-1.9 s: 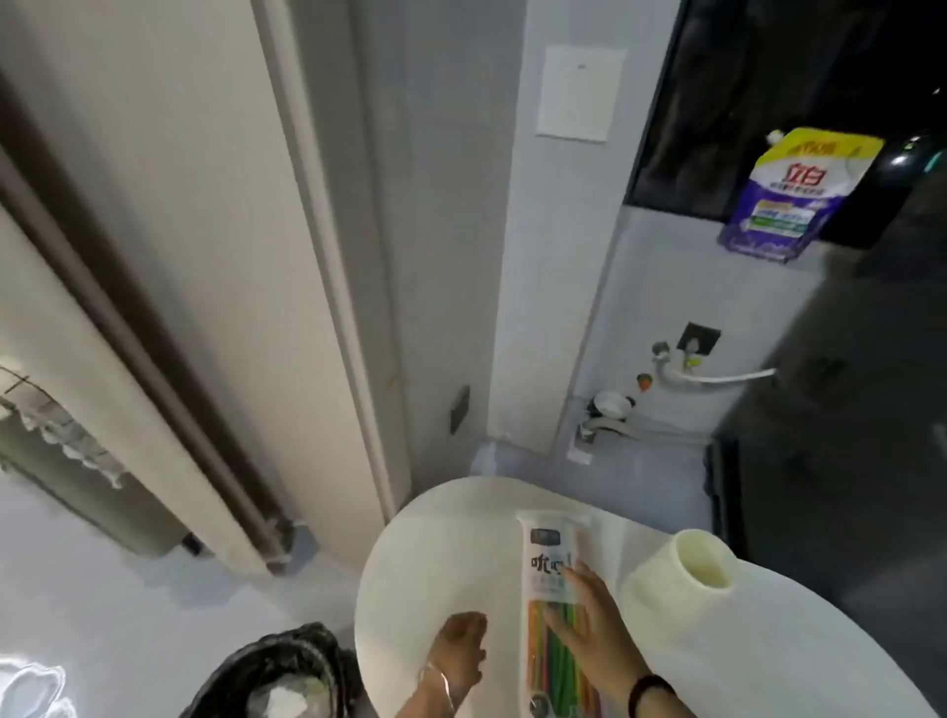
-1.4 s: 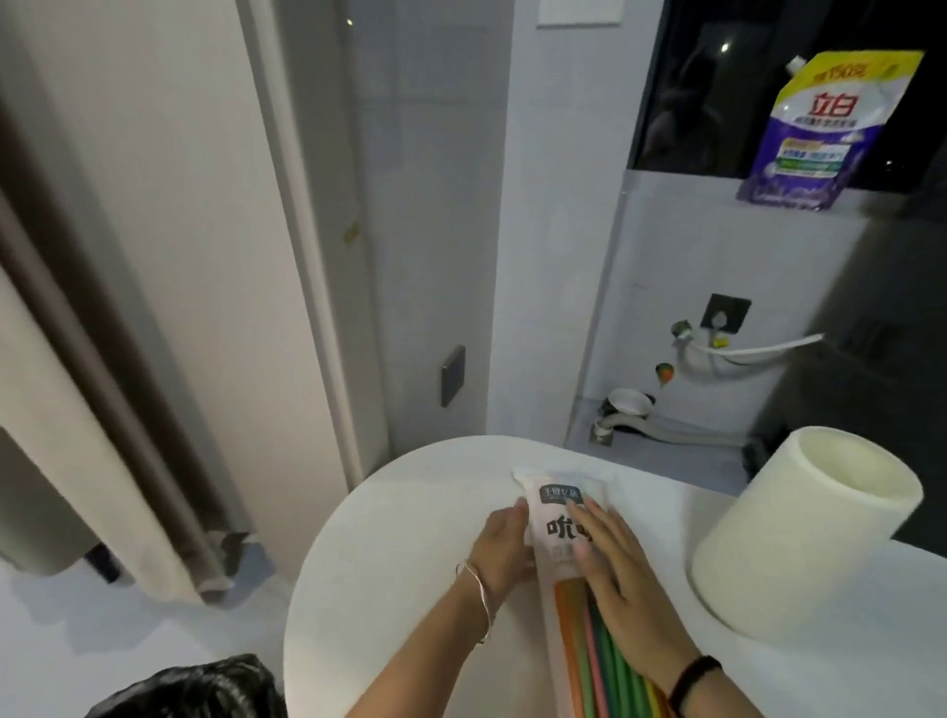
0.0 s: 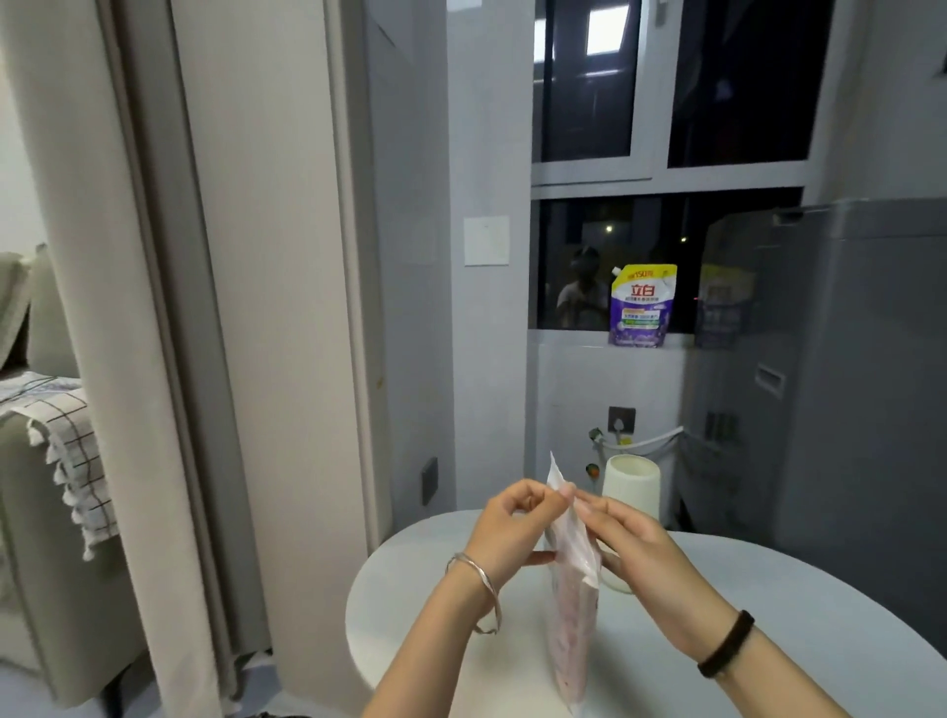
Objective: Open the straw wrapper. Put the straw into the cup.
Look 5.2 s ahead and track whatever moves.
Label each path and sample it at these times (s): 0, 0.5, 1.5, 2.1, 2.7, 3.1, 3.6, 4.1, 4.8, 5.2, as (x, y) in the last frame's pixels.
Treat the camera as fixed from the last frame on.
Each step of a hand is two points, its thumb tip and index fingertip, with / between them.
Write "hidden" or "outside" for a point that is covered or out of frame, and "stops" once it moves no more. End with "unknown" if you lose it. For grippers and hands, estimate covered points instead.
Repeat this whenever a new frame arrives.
plastic bag of colorful straws: (573, 589) (567, 594) (567, 587) (548, 518) (470, 495) (525, 422) (460, 539) (466, 530) (488, 511) (480, 507)
bunch of orange, yellow, pink and green straws: hidden hidden hidden hidden hidden hidden hidden (606, 483) (692, 465) (756, 410)
left hand: (572, 483)/(564, 509) (577, 495)/(553, 528) (564, 498)/(581, 522) (495, 469)/(578, 530) (580, 505)/(546, 483) (646, 542)/(581, 479) (549, 505)/(555, 505) (534, 490)/(532, 489) (559, 478)/(554, 479) (550, 469)/(537, 476)
right hand: (576, 501)/(550, 496) (566, 511)/(539, 515) (569, 504)/(564, 532) (559, 462)/(550, 464) (631, 483)/(599, 485) (645, 522)/(600, 500) (613, 499)/(612, 516) (640, 452)/(640, 470) (627, 450)/(618, 471) (734, 388)/(717, 416)

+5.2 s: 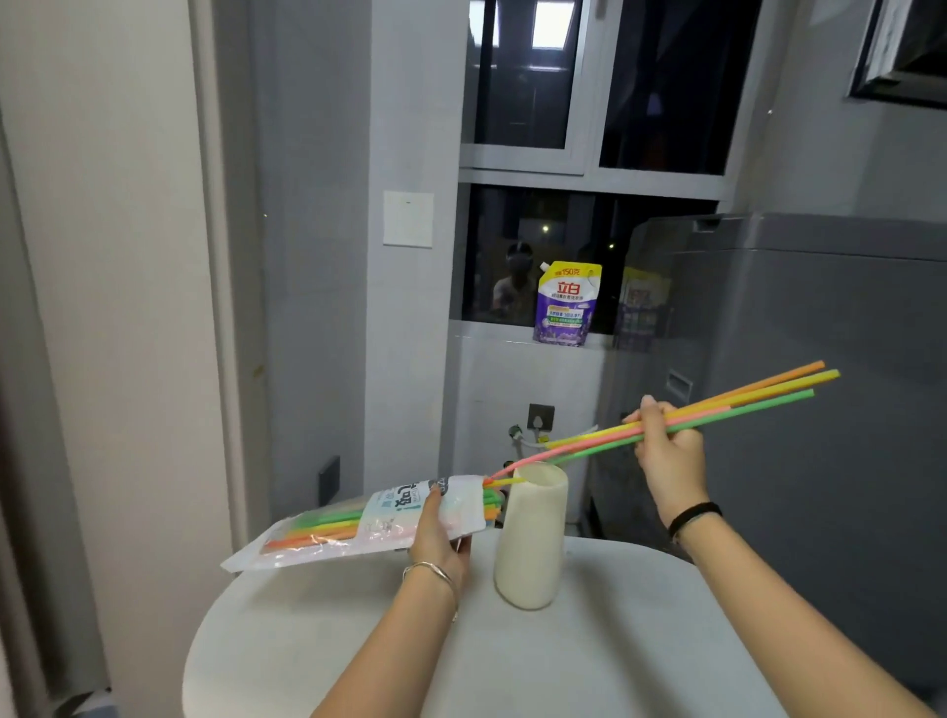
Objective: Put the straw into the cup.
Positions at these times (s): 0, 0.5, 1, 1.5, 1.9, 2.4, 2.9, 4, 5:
plastic bag of colorful straws: (363, 526) (368, 516) (383, 513) (362, 531) (353, 549) (325, 582) (301, 584) (309, 551) (250, 568)
tall cream cup: (531, 536) (531, 536) (531, 536) (531, 536) (520, 538) (493, 590) (493, 610) stops
bunch of orange, yellow, pink and green straws: (666, 423) (646, 390) (589, 416) (554, 455) (537, 467) (511, 507) (508, 497) (521, 524) (521, 524)
left hand: (448, 481)/(436, 487) (447, 476)/(436, 480) (461, 478)/(450, 481) (436, 491)/(428, 492) (433, 516)/(425, 513) (399, 537)/(392, 532) (381, 541)/(370, 538) (402, 535)/(383, 519) (344, 535)/(360, 530)
right hand: (645, 398)/(627, 429) (624, 375)/(613, 401) (560, 415)/(562, 445) (521, 462)/(553, 446) (508, 503)/(521, 478) (484, 557)/(500, 504) (470, 510)/(497, 497) (473, 529)/(450, 518) (424, 531)/(419, 549)

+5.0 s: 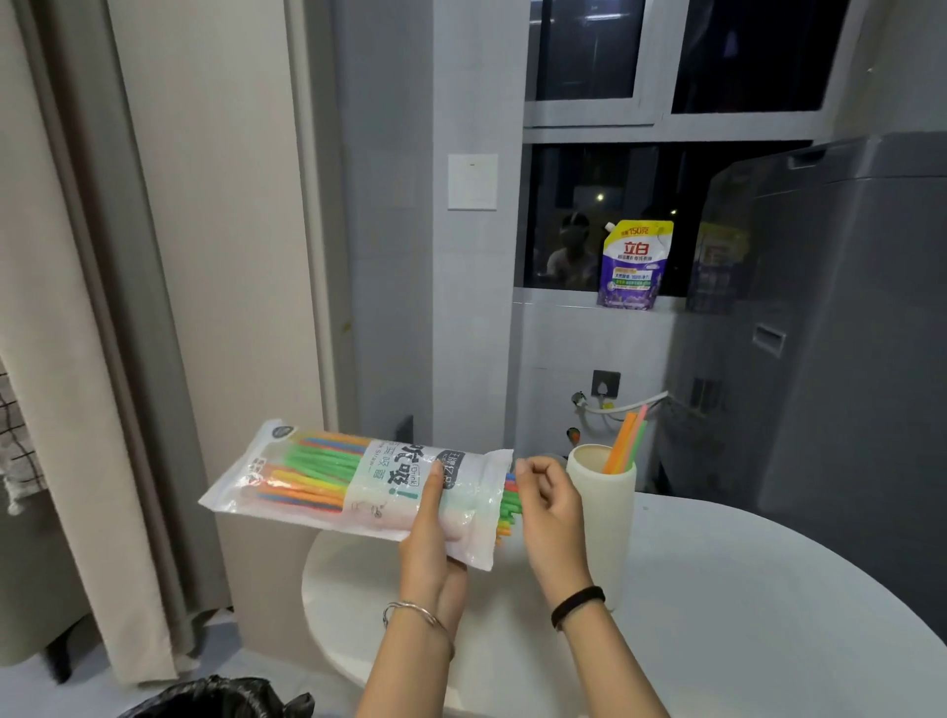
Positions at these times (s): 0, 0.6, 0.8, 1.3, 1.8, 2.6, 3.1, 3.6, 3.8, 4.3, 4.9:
plastic bag of colorful straws: (363, 490) (372, 528) (388, 524) (412, 523) (436, 515) (418, 506) (436, 518) (436, 516) (438, 517) (430, 515) (421, 511)
bunch of blue, red, pink and green straws: (511, 489) (565, 475) (590, 485) (644, 488) (789, 425) (718, 379) (671, 408) (611, 440) (618, 440) stops
left hand: (444, 464)/(454, 464) (446, 478)/(461, 482) (463, 479)/(472, 483) (490, 480)/(487, 482) (512, 476)/(511, 477) (496, 471)/(488, 469) (514, 480)/(511, 480) (511, 478)/(517, 481) (512, 478)/(513, 483) (505, 480)/(501, 478) (504, 476)/(494, 471)
right hand: (518, 463)/(514, 478) (585, 445)/(582, 455) (554, 455)/(551, 466) (584, 461)/(581, 471) (765, 393)/(728, 418) (700, 351)/(673, 379) (642, 402)/(632, 434) (605, 431)/(640, 420) (608, 426)/(651, 373) (596, 429)/(601, 433) (630, 428)/(634, 405)

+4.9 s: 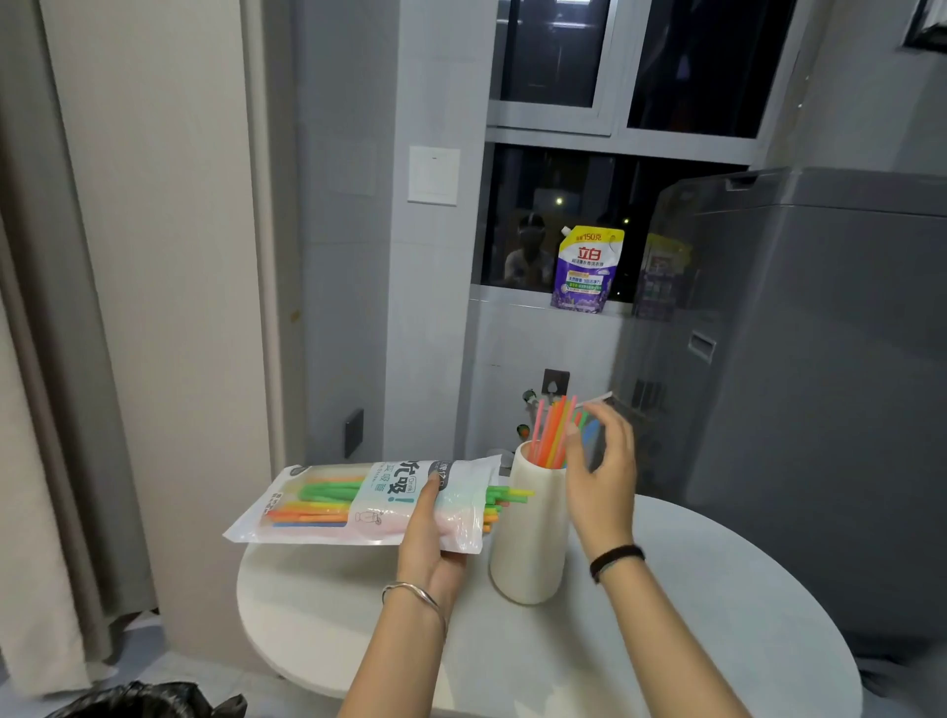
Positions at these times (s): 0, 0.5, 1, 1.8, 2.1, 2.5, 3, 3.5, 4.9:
plastic bag of colorful straws: (367, 505) (345, 487) (358, 514) (371, 525) (378, 521) (385, 513) (381, 515) (380, 516) (358, 395)
bunch of green, purple, yellow and pink straws: hidden (501, 502) (526, 488) (575, 487) (601, 493) (642, 441) (696, 368) (597, 376) (546, 432)
left hand: (452, 470)/(442, 466) (437, 464)/(437, 465) (440, 475)/(442, 471) (447, 478)/(451, 476) (464, 484)/(467, 483) (466, 474)/(465, 477) (463, 473)/(458, 476) (462, 474)/(456, 480) (467, 451)/(444, 448)
right hand: (573, 425)/(578, 404) (497, 478)/(492, 491) (508, 473)/(520, 469) (560, 460)/(558, 475) (521, 467)/(524, 468) (597, 427)/(594, 445) (656, 358)/(641, 371) (554, 394)/(562, 397) (523, 474)/(485, 463)

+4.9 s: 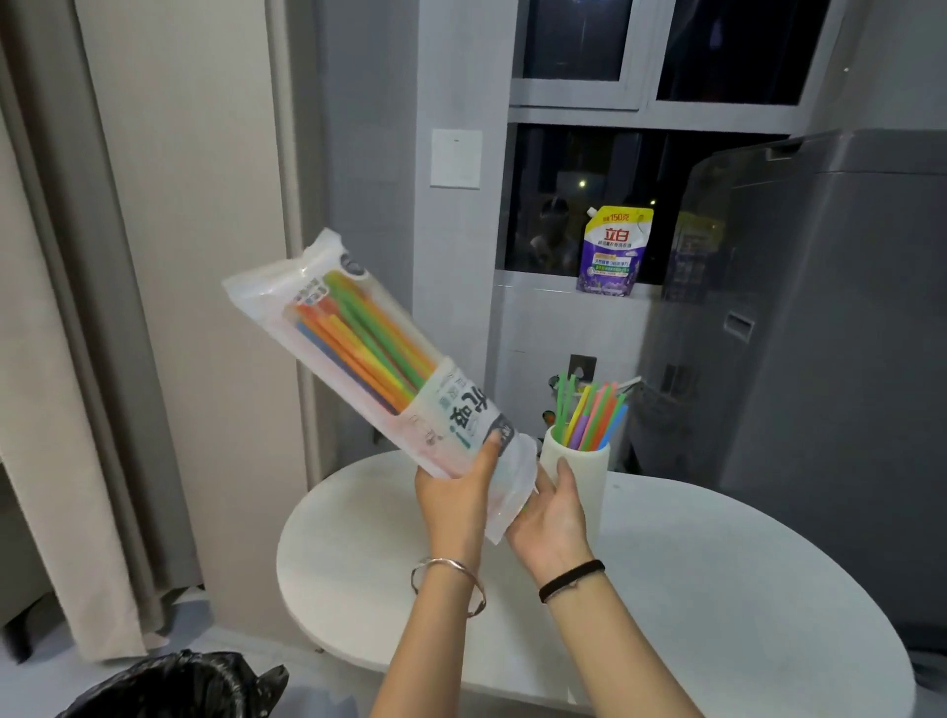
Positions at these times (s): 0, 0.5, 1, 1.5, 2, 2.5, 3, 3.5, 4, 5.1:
plastic bag of colorful straws: (388, 378) (362, 435) (377, 501) (382, 498) (406, 500) (400, 499) (396, 496) (404, 490) (408, 490) (395, 426)
bunch of pink, yellow, orange and green straws: hidden (525, 487) (539, 461) (587, 468) (618, 475) (704, 386) (665, 361) (585, 415) (578, 420) (587, 416)
single green straw: hidden hidden hidden hidden hidden hidden (673, 363) (636, 389) hidden (727, 609)
left hand: (498, 432)/(474, 430) (471, 437)/(452, 440) (452, 461)/(454, 460) (452, 457)/(463, 458) (484, 464)/(478, 458) (476, 462)/(477, 459) (476, 460)/(474, 455) (476, 460)/(480, 462) (480, 458)/(476, 461) (497, 445)/(476, 446)
right hand: (554, 456)/(515, 444) (526, 458)/(520, 464) (578, 435)/(577, 447) (607, 429)/(595, 452) (574, 442)/(554, 464) (709, 346)/(682, 378) (650, 325)/(635, 366) (587, 372)/(613, 359) (584, 383)/(579, 362) (549, 470)/(537, 466)

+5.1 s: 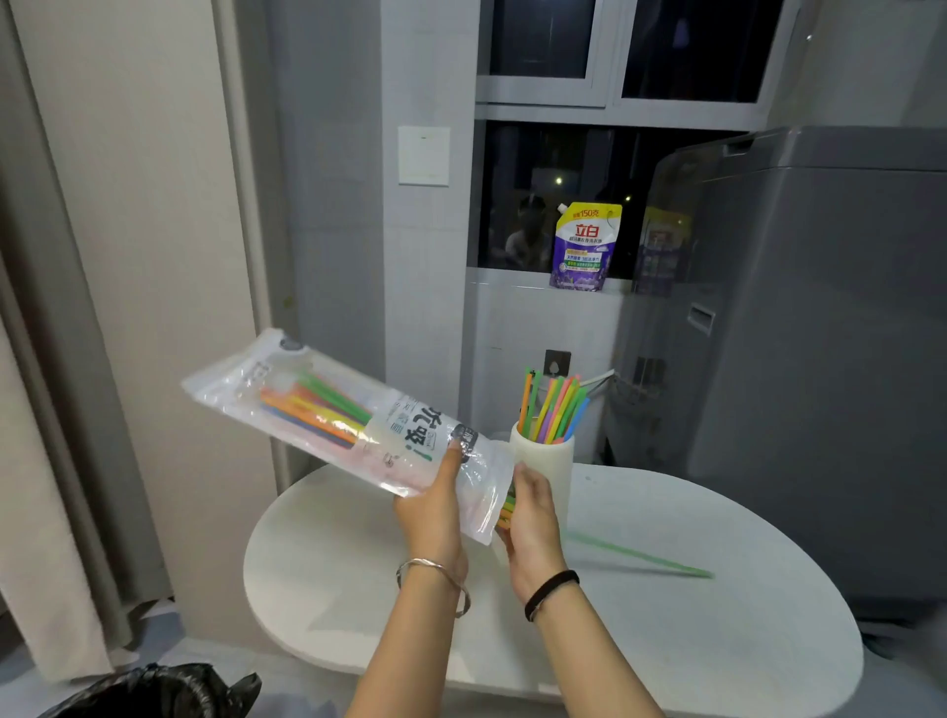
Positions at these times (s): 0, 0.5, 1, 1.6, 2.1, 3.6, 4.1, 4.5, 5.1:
plastic bag of colorful straws: (358, 426) (350, 506) (377, 500) (381, 495) (383, 493) (399, 498) (399, 503) (387, 501) (374, 500)
single green straw: (636, 554) (636, 554) (636, 554) (636, 554) (636, 554) (636, 554) (758, 681) (704, 495) (597, 351)
bunch of green, pink and orange straws: hidden (495, 494) (549, 472) (623, 429) (697, 332) (550, 411) stops
left hand: (462, 442)/(442, 443) (439, 475)/(429, 479) (458, 470)/(448, 467) (457, 458)/(452, 456) (462, 460)/(455, 458) (482, 470)/(473, 465) (485, 477)/(470, 476) (473, 475)/(460, 473) (454, 467)/(448, 464)
right hand: (514, 465)/(502, 461) (498, 471)/(500, 480) (514, 452)/(505, 460) (591, 402)/(581, 434) (678, 296)/(656, 329) (636, 574)/(627, 551) (637, 605)/(614, 596) (644, 429)/(657, 366) (624, 318)/(659, 249)

